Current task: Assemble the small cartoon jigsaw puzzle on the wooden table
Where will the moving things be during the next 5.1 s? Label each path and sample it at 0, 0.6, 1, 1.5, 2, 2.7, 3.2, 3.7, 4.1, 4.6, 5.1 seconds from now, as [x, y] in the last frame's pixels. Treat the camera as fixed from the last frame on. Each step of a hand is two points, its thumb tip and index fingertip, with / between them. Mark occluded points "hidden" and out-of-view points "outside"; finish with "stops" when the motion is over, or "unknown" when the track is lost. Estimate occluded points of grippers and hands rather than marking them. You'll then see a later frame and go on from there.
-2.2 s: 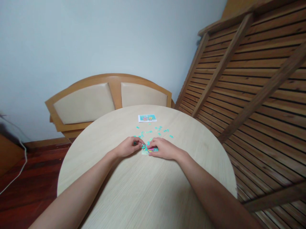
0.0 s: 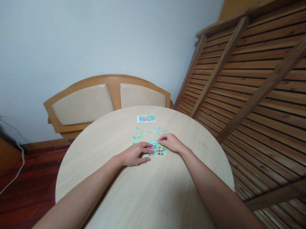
small turquoise puzzle piece: [170, 137] [170, 137] [170, 137] [170, 137] [166, 138] [162, 141] [162, 143] [161, 143] stops
left hand: [150, 160]/[154, 154] [150, 161]/[154, 154] [149, 159]/[153, 155] [149, 158]/[151, 158] [150, 158]/[152, 157] [148, 155]/[150, 154] stops
right hand: [158, 142]/[158, 143] [158, 142]/[158, 142] [171, 135]/[170, 135] [170, 136]/[168, 135] [165, 136]/[164, 132] [163, 141]/[161, 140] [164, 144]/[161, 142] [160, 145]/[160, 144] stops

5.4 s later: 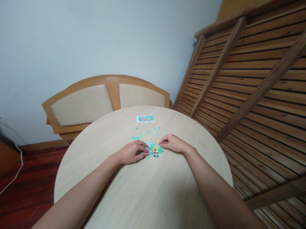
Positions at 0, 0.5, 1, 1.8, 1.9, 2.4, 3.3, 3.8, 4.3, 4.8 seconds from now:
small turquoise puzzle piece: [166, 130] [166, 130] [166, 130] [160, 140] [161, 140] [161, 141] [159, 142] [157, 142] stops
right hand: [160, 146]/[159, 147] [165, 138]/[163, 138] [167, 135]/[166, 130] [165, 140]/[160, 141] [164, 140]/[160, 140] [163, 142]/[161, 142] [161, 143]/[159, 143] [159, 142]/[156, 142] [159, 143]/[154, 142] [158, 143]/[153, 141]

